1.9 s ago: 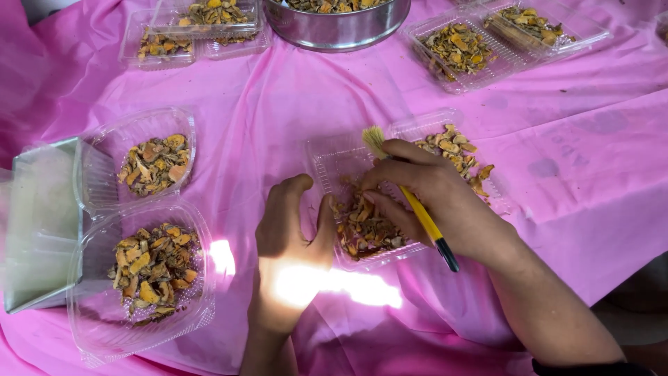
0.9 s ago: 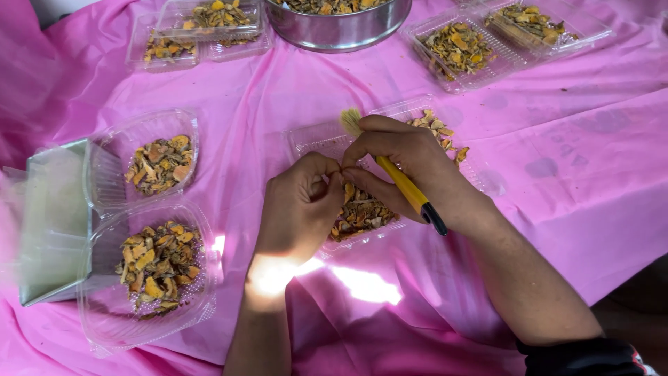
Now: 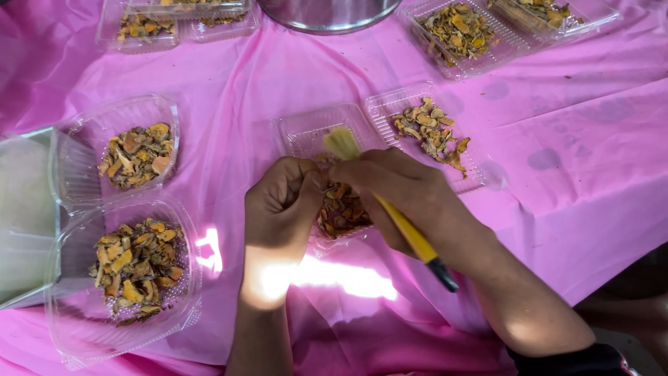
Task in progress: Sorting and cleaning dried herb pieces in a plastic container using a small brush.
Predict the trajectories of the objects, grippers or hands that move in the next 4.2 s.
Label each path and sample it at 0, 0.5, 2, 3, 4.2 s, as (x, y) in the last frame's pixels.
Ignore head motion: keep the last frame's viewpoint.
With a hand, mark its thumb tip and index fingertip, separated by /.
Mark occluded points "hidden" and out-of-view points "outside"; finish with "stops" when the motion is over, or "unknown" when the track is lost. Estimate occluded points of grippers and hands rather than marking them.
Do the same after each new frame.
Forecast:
yellow-handled brush: (390, 211) (385, 212) (401, 177) (387, 167) (446, 209)
clear hinged plastic container of dried herbs: (377, 157) (377, 157) (377, 157) (389, 169) (385, 161)
small dried herb sliver: (325, 167) (330, 181) hidden hidden hidden
left hand: (315, 181)/(323, 189) (329, 191)/(333, 204) (328, 178)/(334, 177) (326, 180)/(330, 174) (341, 184)/(336, 188)
right hand: (359, 184)/(341, 177) (343, 197)/(336, 182) (357, 158)/(357, 162) (356, 179)/(357, 178) (392, 186)/(390, 166)

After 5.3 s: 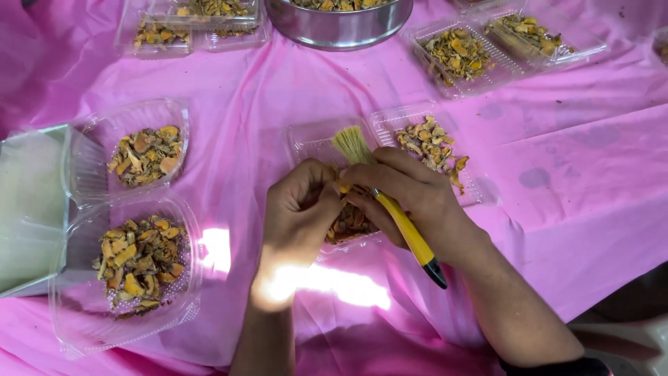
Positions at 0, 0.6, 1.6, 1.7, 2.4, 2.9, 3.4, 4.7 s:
yellow-handled brush: (392, 208) (401, 206) (391, 210) (395, 210) (410, 214) (393, 218) (401, 191) (381, 251)
clear hinged plastic container of dried herbs: (383, 171) (383, 171) (383, 171) (383, 171) (376, 176) (377, 175) (370, 176) (370, 176)
orange dried herb piece: hidden hidden hidden hidden hidden hidden (339, 193) (313, 179)
left hand: (339, 191)/(339, 203) (346, 203)/(353, 192) (341, 201)/(349, 194) (343, 201)/(348, 197) (310, 193)/(323, 178) (309, 194)/(319, 188) (329, 201)/(338, 196) (310, 189)/(320, 187)
right hand: (355, 194)/(349, 176) (351, 195)/(351, 183) (351, 189)/(344, 176) (351, 188)/(348, 181) (375, 225)/(361, 220) (361, 221)/(360, 224) (346, 203)/(342, 200) (353, 226)/(353, 208)

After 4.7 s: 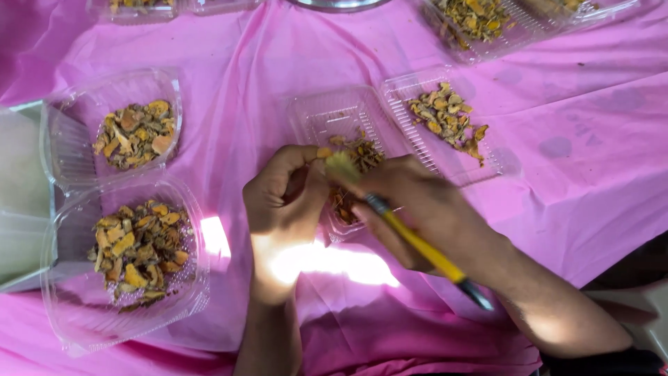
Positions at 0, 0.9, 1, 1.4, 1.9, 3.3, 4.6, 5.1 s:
yellow-handled brush: (405, 230) (403, 182) (402, 183) (420, 200) (394, 205) (403, 236) (451, 171) (434, 175)
orange dried herb piece: (324, 154) (340, 164) (343, 166) hidden hidden hidden hidden hidden
left hand: (321, 165)/(332, 162) (337, 178)/(344, 172) (341, 179)/(346, 169) (354, 187)/(363, 193) (343, 184)/(352, 198) (332, 172)/(333, 187) (324, 174)/(334, 167) (331, 174)/(339, 171)
right hand: (373, 203)/(373, 184) (348, 163)/(345, 150) (350, 169)/(350, 156) (390, 193)/(382, 183) (366, 208)/(370, 211) (380, 215)/(374, 199) (416, 181)/(392, 157) (386, 181)/(383, 171)

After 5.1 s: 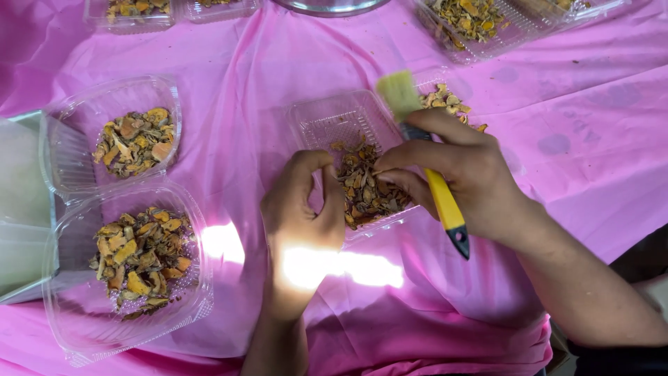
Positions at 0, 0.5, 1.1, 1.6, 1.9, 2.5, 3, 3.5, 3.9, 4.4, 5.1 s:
yellow-handled brush: (431, 172) (426, 191) (438, 244) (439, 193) (421, 207) (420, 227) (426, 209) (460, 242) (428, 263) (425, 197) (409, 174)
pale dried herb piece: hidden (356, 178) (339, 181) (349, 182) (360, 186) (364, 192) (368, 189) (367, 187) (366, 186) (365, 184) hidden
left hand: (329, 174)/(337, 171) (355, 192)/(354, 208) (341, 191)/(348, 203) (344, 196)/(339, 211) (357, 196)/(360, 204) (358, 199)/(360, 208) (358, 201)/(358, 214) (351, 198)/(348, 212) (338, 192)/(342, 202) (356, 192)/(360, 197) (320, 188)/(325, 171)
right hand: (383, 179)/(380, 170) (392, 183)/(377, 176) (399, 211)/(383, 202) (401, 175)/(377, 165) (376, 194)/(369, 187) (389, 201)/(371, 205) (369, 200)/(375, 189) (409, 217)/(401, 178) (396, 243)/(386, 218) (388, 178)/(382, 175) (375, 189)/(378, 182)

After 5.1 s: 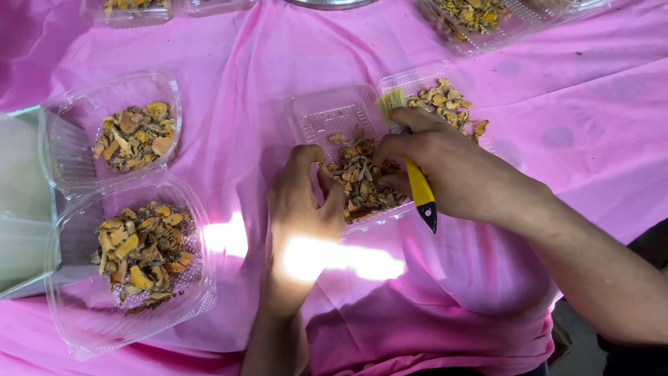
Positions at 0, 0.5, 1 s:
yellow-handled brush: (412, 167) (417, 154) (406, 152)
left hand: (322, 182)/(327, 164) (353, 185)/(360, 182) (353, 184)/(360, 183)
right hand: (378, 183)/(380, 175) (368, 163)/(370, 164) (359, 158)/(363, 168)

